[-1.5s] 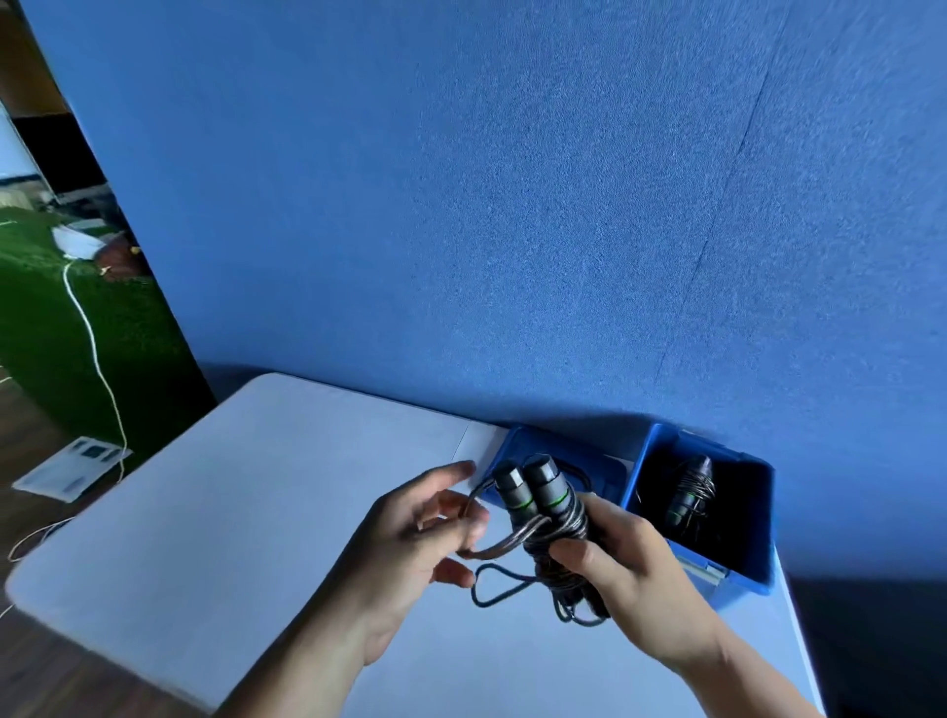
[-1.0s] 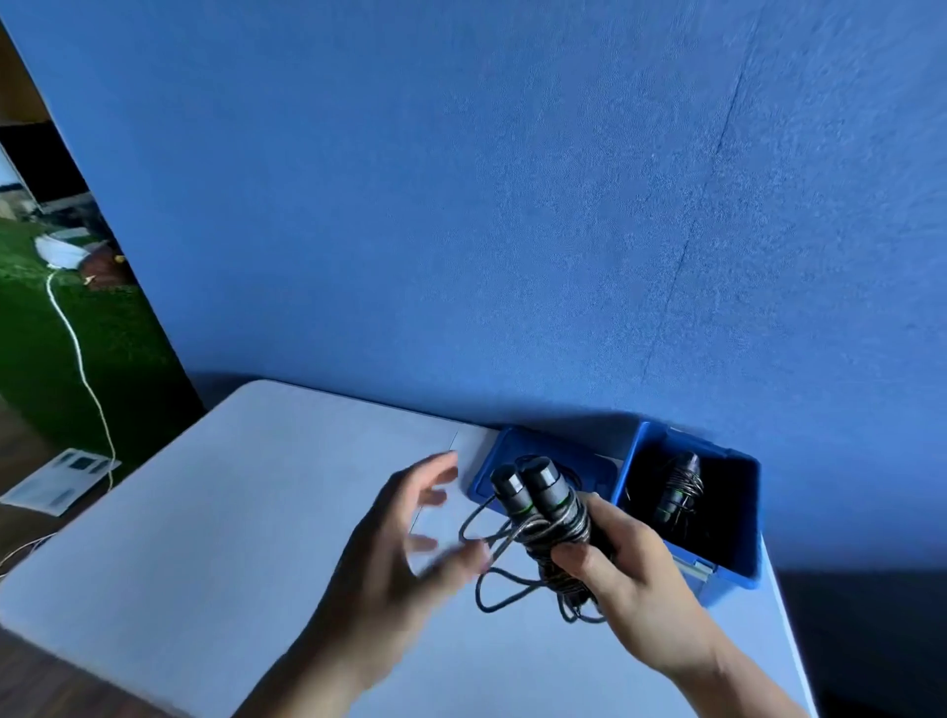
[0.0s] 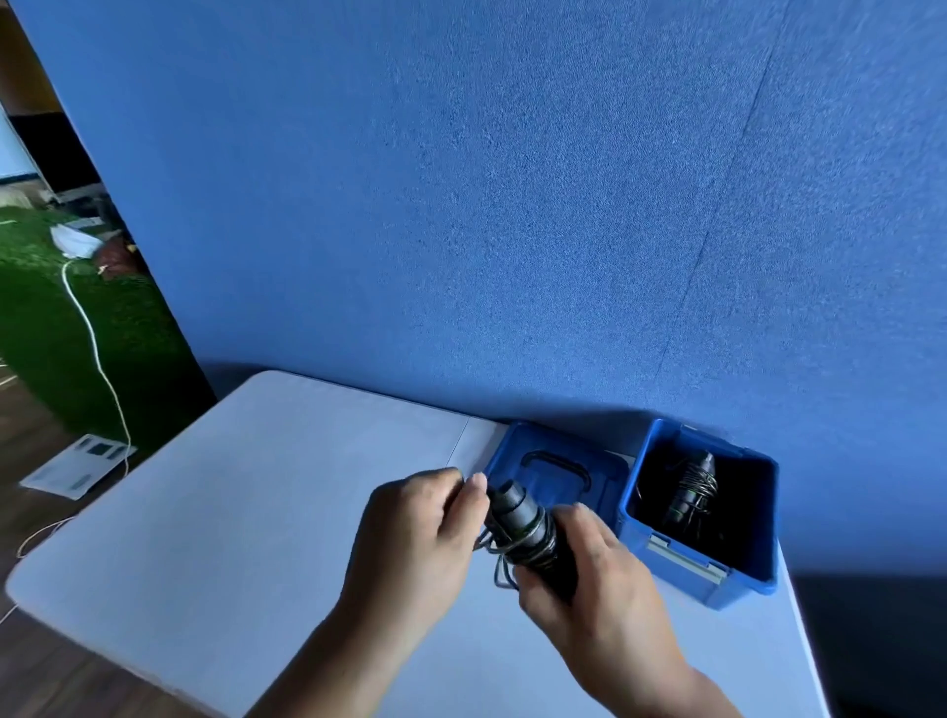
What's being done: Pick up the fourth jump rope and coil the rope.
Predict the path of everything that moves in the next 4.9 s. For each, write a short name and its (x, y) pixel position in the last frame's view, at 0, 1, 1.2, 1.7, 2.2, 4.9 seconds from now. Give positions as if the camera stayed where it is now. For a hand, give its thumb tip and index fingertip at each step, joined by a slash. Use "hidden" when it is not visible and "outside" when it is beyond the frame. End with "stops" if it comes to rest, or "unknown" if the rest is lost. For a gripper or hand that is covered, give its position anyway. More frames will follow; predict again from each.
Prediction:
black jump rope with green-ringed handles: (530, 539) (492, 572) (494, 578) (489, 592) (474, 594) (549, 534)
left hand: (477, 472)/(444, 526) (489, 471)/(464, 498) (500, 484)/(469, 505) (526, 537)/(490, 535) (522, 440)/(532, 476) (492, 532)/(510, 467)
right hand: (518, 580)/(535, 539) (508, 622)/(530, 583) (507, 633)/(527, 592) (514, 632)/(513, 594) (469, 623)/(431, 579) (571, 488)/(595, 518)

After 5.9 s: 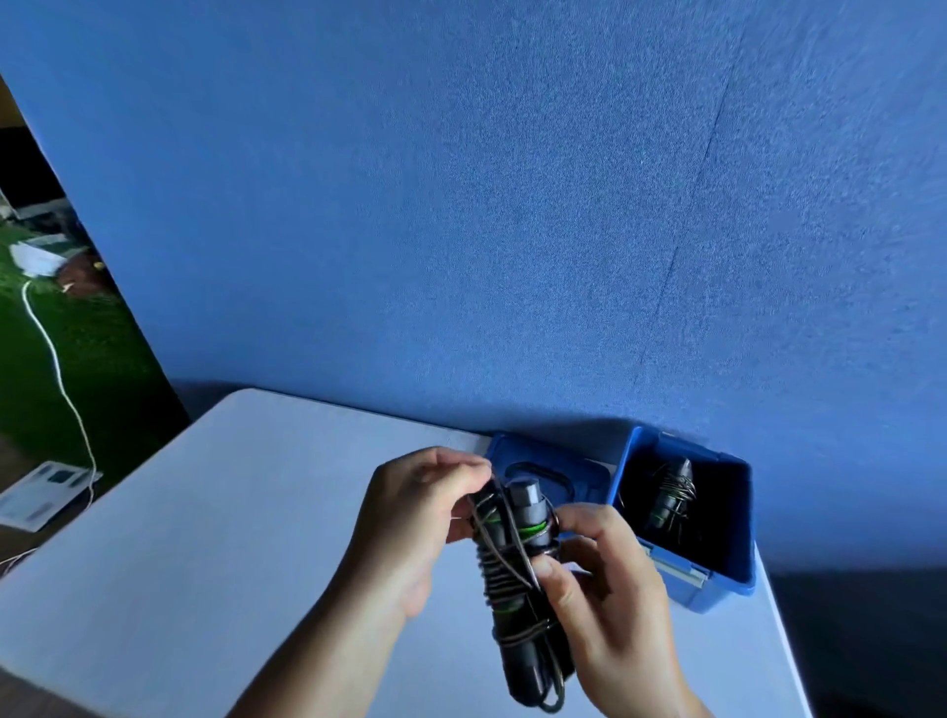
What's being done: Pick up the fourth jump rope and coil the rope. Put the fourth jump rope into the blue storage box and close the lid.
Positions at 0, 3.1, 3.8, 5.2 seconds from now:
black jump rope with green-ringed handles: (521, 589) hidden hidden (696, 506)

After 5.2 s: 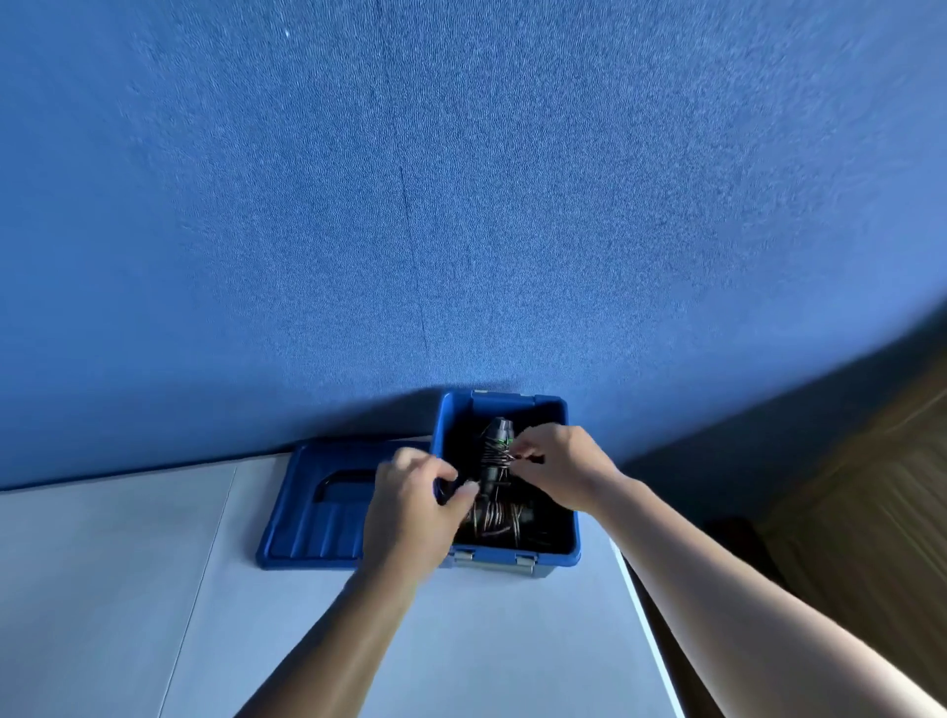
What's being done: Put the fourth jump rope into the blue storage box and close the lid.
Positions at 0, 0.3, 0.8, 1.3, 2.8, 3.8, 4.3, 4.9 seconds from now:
blue storage box: (506, 486) (506, 486) (498, 513) (476, 582) (490, 666) stops
blue box lid with black handle: (340, 503) (340, 503) (340, 503) (340, 503) (276, 514) (483, 576) stops
left hand: (470, 488)/(451, 496) (487, 549)/(486, 577) (435, 561)/(437, 565) (379, 583)/(372, 561) (154, 530)/(171, 509) (368, 583)/(368, 565) (369, 589)/(364, 565) (374, 586)/(385, 589)
right hand: (522, 460)/(518, 444) (555, 415)/(536, 382) (602, 474)/(583, 469) (588, 631)/(596, 630) (326, 490)/(345, 482) (576, 561)/(567, 522) (568, 571)/(576, 527) (507, 575)/(524, 500)

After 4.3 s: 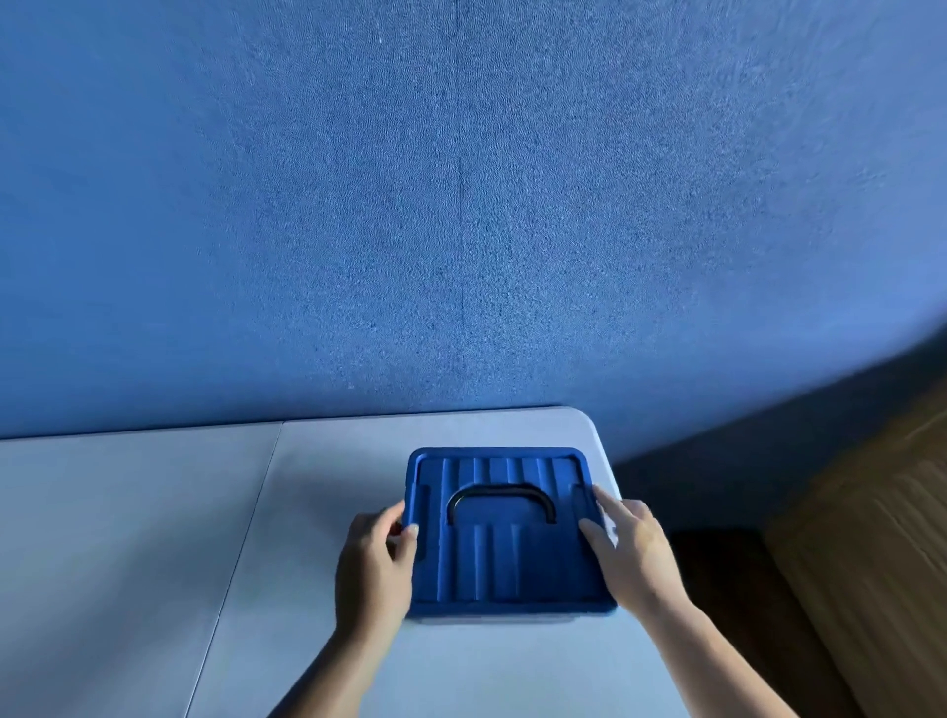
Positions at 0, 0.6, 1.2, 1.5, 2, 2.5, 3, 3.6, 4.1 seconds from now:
left hand: (406, 527)/(402, 507) (411, 524)/(419, 530) (405, 524)/(401, 519) (417, 524)/(403, 521) (568, 559)/(557, 491) (566, 560)/(557, 493) (566, 559)/(555, 494) (564, 562)/(571, 503) (477, 623)/(417, 521)
right hand: (585, 524)/(593, 489) (531, 519)/(548, 458) (435, 580)/(435, 487) (443, 567)/(443, 487) (609, 523)/(590, 514) (595, 513)/(608, 515) (588, 508)/(577, 522) (567, 505)/(595, 520) (566, 627)/(602, 505)

